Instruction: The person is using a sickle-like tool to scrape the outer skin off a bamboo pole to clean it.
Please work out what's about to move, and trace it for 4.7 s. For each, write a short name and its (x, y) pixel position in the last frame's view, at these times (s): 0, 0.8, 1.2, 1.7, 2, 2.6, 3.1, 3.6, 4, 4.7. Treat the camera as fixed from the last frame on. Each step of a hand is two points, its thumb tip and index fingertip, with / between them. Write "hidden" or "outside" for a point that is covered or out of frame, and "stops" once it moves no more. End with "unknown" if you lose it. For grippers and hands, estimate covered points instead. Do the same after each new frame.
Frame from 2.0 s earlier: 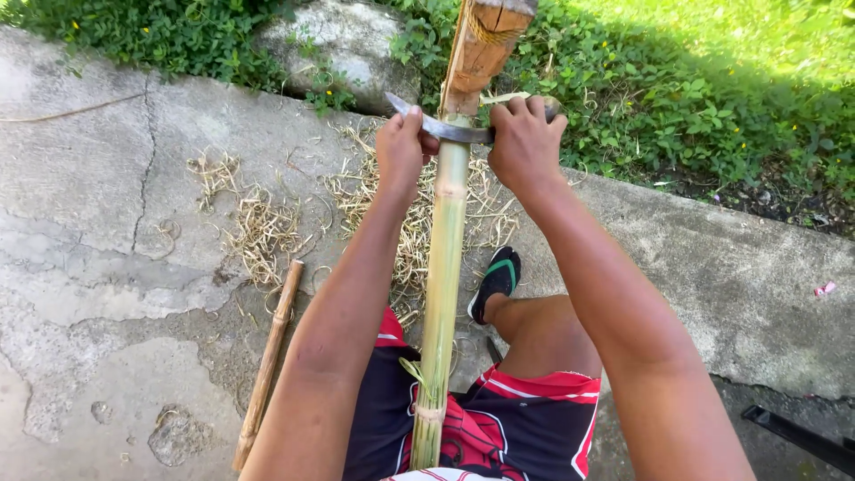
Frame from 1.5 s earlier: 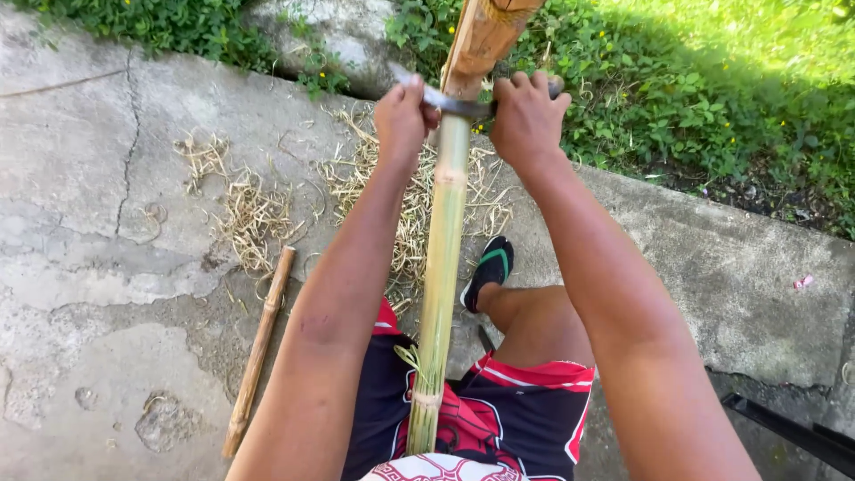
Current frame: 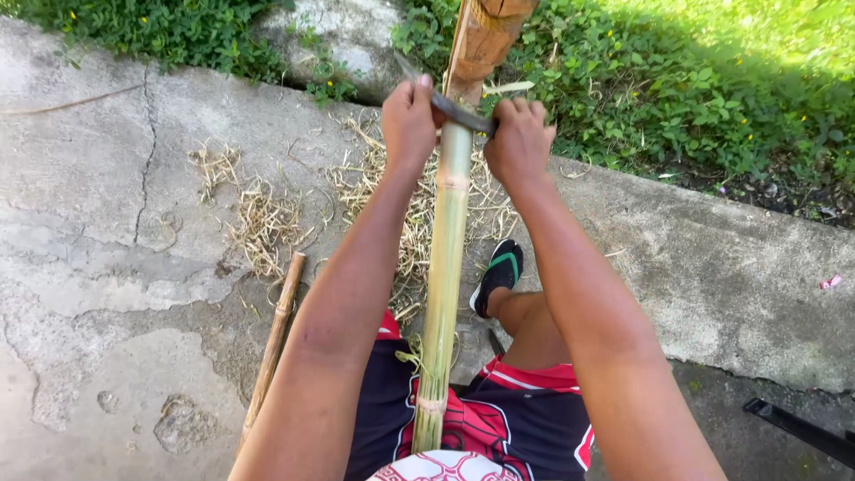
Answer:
left hand: (424, 74)/(434, 102) (418, 92)/(430, 116) (416, 91)/(430, 114) (414, 92)/(428, 116) (414, 93)/(427, 115) (415, 85)/(428, 107) (416, 95)/(428, 119) (415, 103)/(429, 123) (416, 97)/(429, 120) (414, 93)/(428, 118)

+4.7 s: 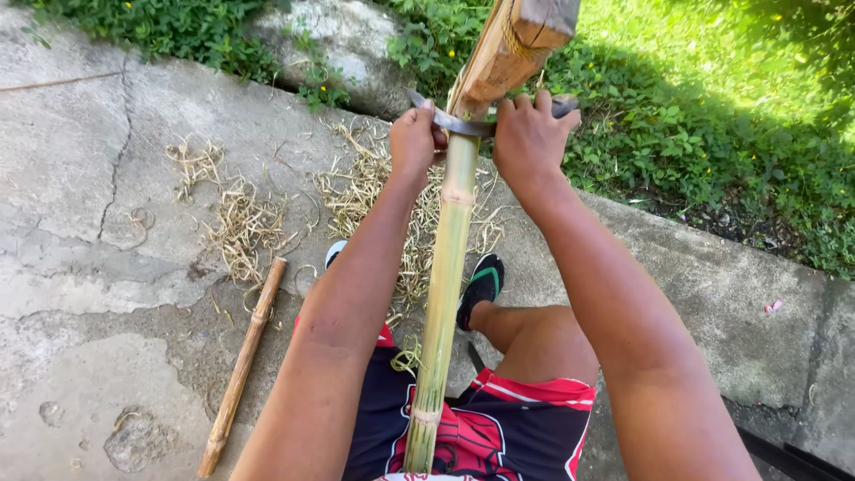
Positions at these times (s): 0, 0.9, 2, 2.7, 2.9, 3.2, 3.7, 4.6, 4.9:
curved metal sickle: (482, 130) (477, 118) (477, 129) (484, 135) (486, 134) (484, 146) (485, 149) (481, 148) (485, 140)
left hand: (425, 99)/(437, 126) (423, 94)/(431, 118) (422, 94)/(431, 120) (439, 88)/(443, 119) (444, 102)/(439, 121) (473, 237)/(440, 198) (476, 225)/(454, 207) (434, 121)/(442, 136) (434, 110)/(441, 128)
right hand: (511, 130)/(508, 116) (504, 112)/(502, 99) (506, 144)/(504, 129) (508, 145)/(504, 134) (507, 147)/(504, 138) (504, 158)/(505, 141) (511, 155)/(510, 144) (509, 149)/(509, 142) (510, 150)/(510, 137)

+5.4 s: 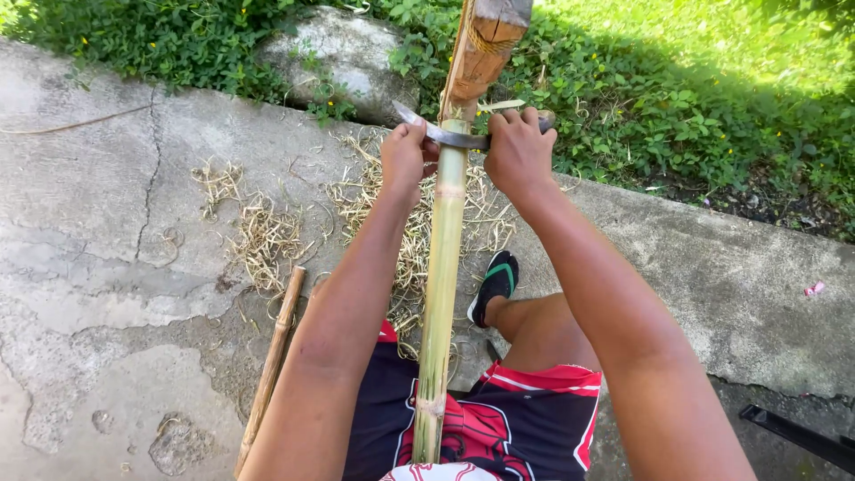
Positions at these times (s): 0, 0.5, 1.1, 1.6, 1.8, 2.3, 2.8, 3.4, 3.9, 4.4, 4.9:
left hand: (421, 120)/(429, 138) (421, 119)/(428, 135) (425, 94)/(436, 116) (422, 95)/(431, 116) (418, 116)/(427, 137) (421, 107)/(430, 127) (479, 250)/(426, 210) (444, 188)/(431, 187) (413, 116)/(424, 135) (418, 109)/(428, 131) (412, 114)/(425, 132)

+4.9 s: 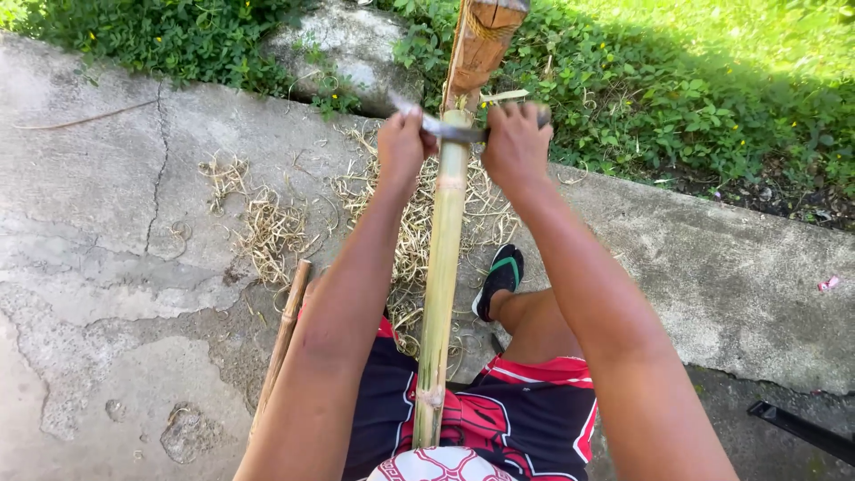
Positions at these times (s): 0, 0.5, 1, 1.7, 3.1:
curved metal sickle: (470, 135) (478, 114) (480, 123) (472, 147) (478, 128)
left hand: (415, 108)/(428, 126) (430, 77)/(438, 100) (439, 74)/(444, 100) (427, 108)/(429, 135) (436, 87)/(446, 113)
right hand: (496, 136)/(494, 127) (501, 120)/(498, 109) (502, 129)/(499, 119) (492, 153)/(491, 143) (499, 131)/(496, 125)

